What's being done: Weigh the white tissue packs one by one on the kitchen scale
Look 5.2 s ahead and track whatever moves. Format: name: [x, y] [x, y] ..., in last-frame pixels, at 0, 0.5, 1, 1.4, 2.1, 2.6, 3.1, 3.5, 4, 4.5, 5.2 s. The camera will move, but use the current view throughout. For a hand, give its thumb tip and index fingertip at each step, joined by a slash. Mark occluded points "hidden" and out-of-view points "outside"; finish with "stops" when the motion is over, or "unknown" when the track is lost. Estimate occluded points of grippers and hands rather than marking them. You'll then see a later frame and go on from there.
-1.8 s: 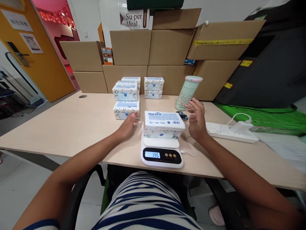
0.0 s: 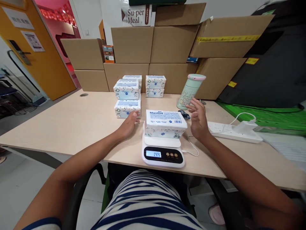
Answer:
white tissue pack: [165, 123] [164, 125] [157, 91] [159, 70] [151, 98] [149, 96] [155, 96] stops
white tissue pack: [128, 109] [128, 109] [128, 109] [128, 109] [128, 109] [128, 109] [128, 109] [133, 98] [161, 123] [163, 125] [165, 126]
left hand: [135, 112]/[139, 111] [138, 114]/[140, 112] [133, 117]/[134, 110] [131, 114]/[130, 106] [124, 108]/[126, 107] [113, 102]/[113, 102] [110, 100]/[114, 103] [118, 95]/[127, 92] [134, 107]/[143, 106] [145, 117]/[147, 118] [146, 122]/[142, 114]
right hand: [193, 115]/[189, 100] [176, 131]/[169, 109] [162, 100]/[153, 83] [154, 73]/[157, 61] [150, 99]/[150, 95] [152, 97]/[147, 93] [147, 105]/[144, 106] [143, 111]/[142, 89] [177, 127]/[167, 115] [173, 132]/[168, 119] [199, 127]/[192, 108]

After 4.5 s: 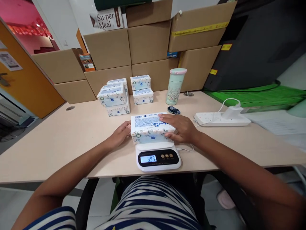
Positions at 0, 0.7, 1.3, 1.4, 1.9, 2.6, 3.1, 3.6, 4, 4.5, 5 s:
left hand: [133, 124]/[137, 123] [135, 129]/[131, 119] [136, 128]/[132, 131] [136, 128]/[131, 132] [134, 130]/[131, 134] [134, 131]/[132, 134] [135, 131]/[132, 134] [135, 131]/[131, 134] [137, 134]/[131, 136] stops
right hand: [163, 134]/[156, 120] [186, 125]/[176, 107] [187, 119]/[179, 102] [186, 118]/[179, 102] [183, 117]/[177, 105] [182, 118]/[176, 106] [181, 118]/[176, 105] [180, 118]/[175, 107] [180, 119]/[175, 106] stops

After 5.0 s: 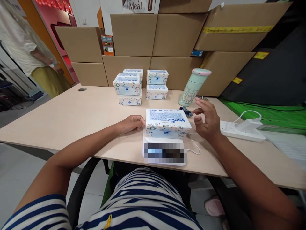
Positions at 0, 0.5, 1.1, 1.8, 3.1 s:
left hand: [146, 125]/[141, 126] [145, 120]/[141, 124] [138, 103]/[141, 116] [139, 104]/[140, 116] [137, 102]/[138, 114]
right hand: [193, 118]/[193, 102] [194, 117]/[193, 103] [193, 117]/[192, 103] [202, 115]/[193, 102] [203, 109]/[191, 110]

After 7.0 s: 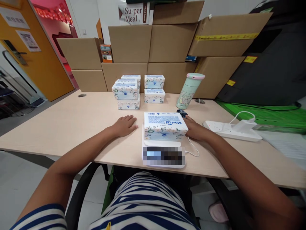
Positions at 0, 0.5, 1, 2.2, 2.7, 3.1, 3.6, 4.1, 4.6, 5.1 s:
white tissue pack: [165, 127] [165, 127] [160, 126] [154, 86] [155, 85] stops
white tissue pack: [125, 90] [125, 90] [125, 90] [125, 90] [125, 90] [125, 90] [125, 90] [159, 124] [159, 124] [161, 124]
left hand: [138, 125]/[136, 119] [138, 123]/[135, 111] [140, 121]/[141, 109] [118, 106]/[113, 100] [120, 107]/[114, 100] [113, 97]/[113, 95] [121, 108]/[115, 95] [138, 135]/[141, 119] [137, 129]/[145, 122] [137, 127]/[146, 124]
right hand: [178, 128]/[169, 122] [186, 115]/[181, 107] [171, 127]/[163, 106] [156, 89]/[154, 85] [153, 89]/[153, 76] [131, 86]/[134, 89] [135, 91]/[136, 88] [165, 136]/[163, 112] [177, 128]/[162, 118] [178, 130]/[165, 118]

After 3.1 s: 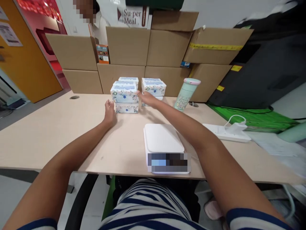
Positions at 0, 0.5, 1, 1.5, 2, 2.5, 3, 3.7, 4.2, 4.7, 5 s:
white tissue pack: [124, 93] [126, 94] [162, 129] [163, 129] [165, 129] stops
left hand: [111, 101]/[111, 99] [122, 113]/[114, 99] [142, 142]/[146, 125] [139, 134]/[149, 127] [139, 132]/[152, 130] [139, 132]/[148, 126] [141, 135]/[147, 123] [140, 133]/[139, 125] stops
right hand: [131, 90]/[133, 93] [137, 96]/[136, 92] [169, 141]/[164, 117] [183, 133]/[165, 122] [184, 135]/[167, 123] [192, 115]/[171, 111] [192, 111]/[172, 113] [181, 112]/[167, 116] [181, 112]/[166, 118] [182, 112]/[168, 116] [188, 113]/[173, 114]

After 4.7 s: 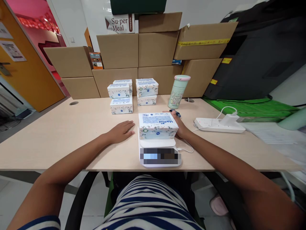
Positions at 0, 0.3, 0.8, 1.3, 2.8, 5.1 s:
white tissue pack: [158, 126] [158, 126] [158, 126] [155, 127] [147, 106] [149, 103]
white tissue pack: [121, 105] [121, 105] [121, 105] [121, 105] [121, 105] [159, 129]
left hand: [135, 132]/[135, 124] [135, 132]/[134, 123] [134, 131]/[133, 121] [134, 131]/[136, 115] [133, 133]/[132, 116] unknown
right hand: [173, 109]/[161, 114] [177, 109]/[165, 111] [184, 112]/[170, 113] [160, 137]/[157, 133] [149, 108]/[144, 103] [173, 133]/[171, 114]

